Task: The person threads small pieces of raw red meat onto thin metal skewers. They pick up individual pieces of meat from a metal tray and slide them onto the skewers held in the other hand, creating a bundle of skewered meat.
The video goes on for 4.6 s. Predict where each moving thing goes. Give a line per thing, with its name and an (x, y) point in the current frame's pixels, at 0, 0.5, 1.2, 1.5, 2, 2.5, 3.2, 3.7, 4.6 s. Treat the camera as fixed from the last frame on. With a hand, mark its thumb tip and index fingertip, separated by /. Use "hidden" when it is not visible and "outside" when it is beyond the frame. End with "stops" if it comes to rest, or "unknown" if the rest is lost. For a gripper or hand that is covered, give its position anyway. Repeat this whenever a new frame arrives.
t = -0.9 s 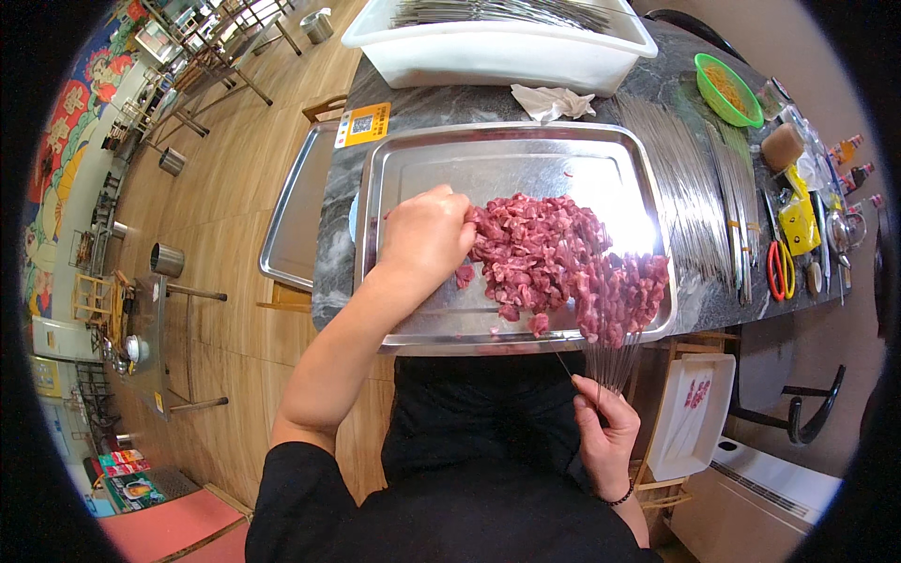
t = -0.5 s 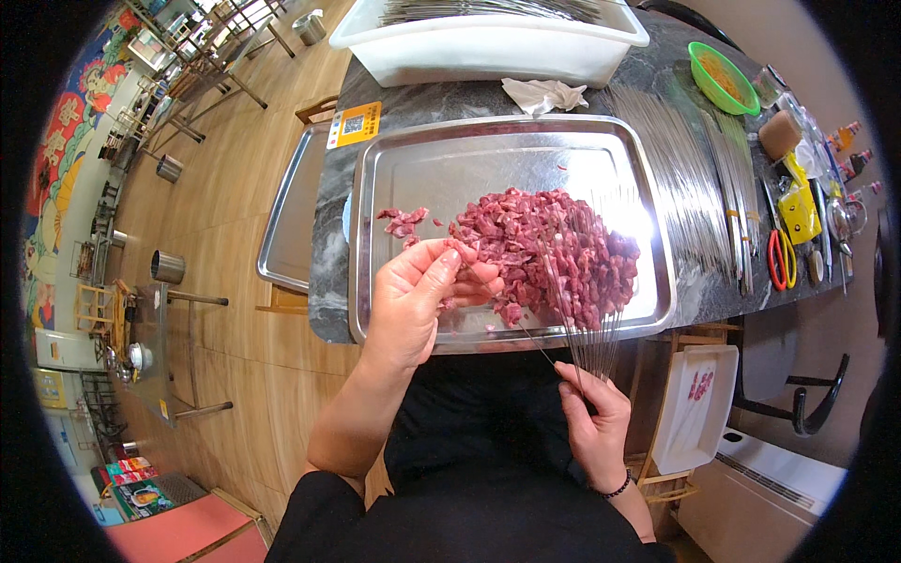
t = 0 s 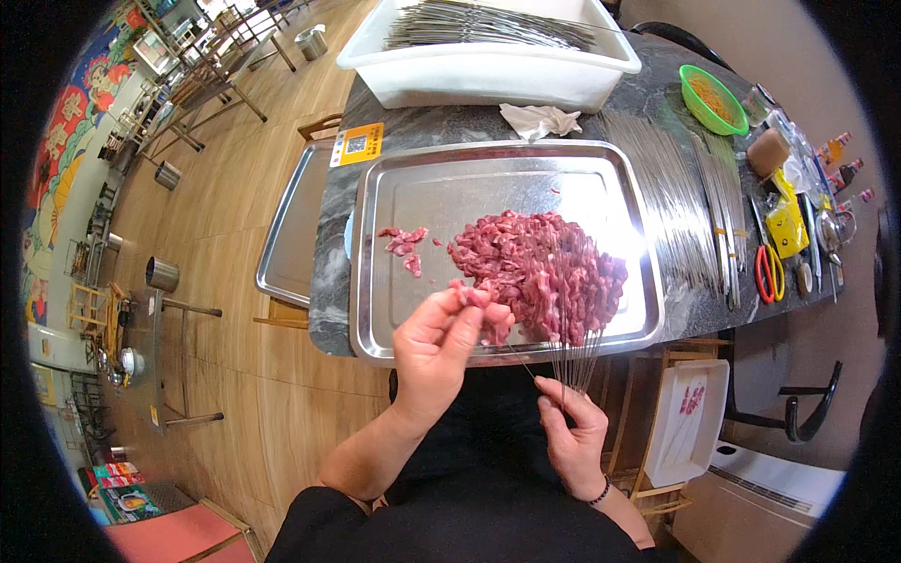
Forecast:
bundle of metal skewers with meat: (574, 307) (569, 299) (593, 306) (591, 307) (569, 305) (567, 304) (564, 296) (556, 289) (570, 290)
thin metal skewer: (518, 358) (504, 340) (530, 351) (534, 344) (504, 345) (508, 354) (500, 350) (507, 371) hidden
piece of raw red meat: (473, 296) (487, 325) (520, 337) (527, 333) (503, 342) (502, 349) (495, 346) hidden hidden
piece of raw red meat: hidden hidden (465, 258) (460, 284) (490, 329) (488, 338) (482, 336) hidden hidden
left hand: (476, 307)/(485, 299) (473, 293)/(496, 293) (459, 260)/(469, 257) (453, 277)/(460, 269) (435, 271)/(437, 264) (431, 283)/(431, 274) (430, 292)/(435, 295) (451, 274)/(488, 291) (436, 316)/(442, 316)
right hand: (542, 406)/(540, 381) (538, 398)/(537, 373) (565, 402)/(561, 380) (569, 402)/(568, 378) (558, 406)/(551, 382) (552, 404)/(547, 380) (546, 398)/(540, 376) (524, 401)/(524, 367) (541, 394)/(538, 382)

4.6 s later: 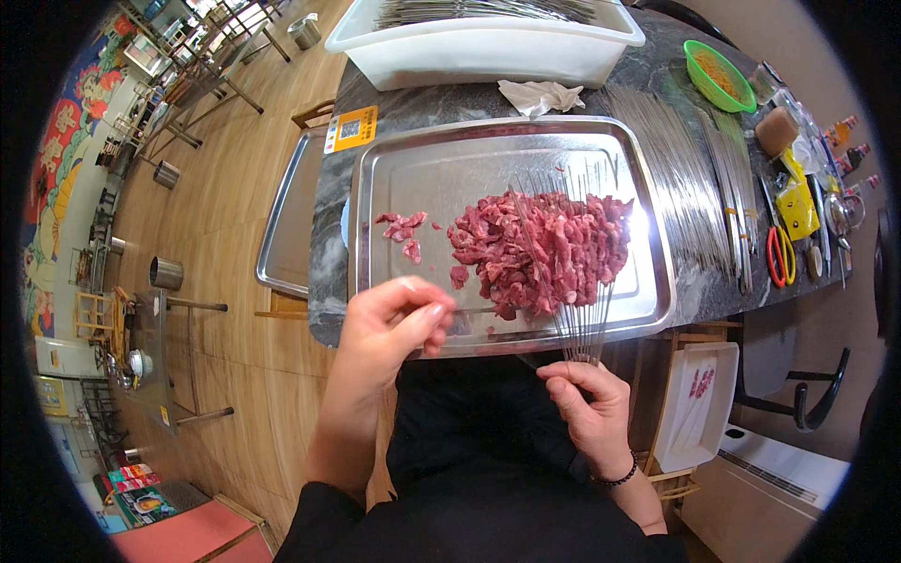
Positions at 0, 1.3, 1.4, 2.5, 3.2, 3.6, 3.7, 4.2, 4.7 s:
bundle of metal skewers with meat: (577, 274) (565, 294) (562, 292) (588, 288) (584, 293) (570, 295) (598, 292) (601, 287) (586, 296)
thin metal skewer: (518, 358) (507, 352) (506, 350) (532, 334) (519, 344) (509, 357) (537, 348) (539, 338) (518, 343)
piece of raw red meat: hidden (428, 279) (428, 278) (518, 316) (506, 330) (496, 349) (502, 345) (529, 325) (513, 336)
piece of raw red meat: hidden hidden hidden (447, 217) (427, 270) (475, 333) (503, 307) (512, 309) (493, 315)
piece of raw red meat: hidden hidden hidden hidden hidden hidden hidden (443, 223) (435, 253)
left hand: (436, 307)/(443, 306) (400, 273)/(427, 263) (398, 273)/(427, 263) (443, 226)/(462, 228) (418, 264)/(443, 262) (459, 314)/(489, 305) (494, 317)/(506, 303) (434, 222)/(448, 218) (418, 241)/(431, 231)
right hand: (548, 384)/(545, 372) (540, 398)/(536, 377) (539, 399)/(535, 378) (565, 385)/(562, 363) (552, 396)/(549, 377) (544, 398)/(541, 379) (555, 391)/(553, 371) (566, 385)/(563, 366) (558, 397)/(556, 376)

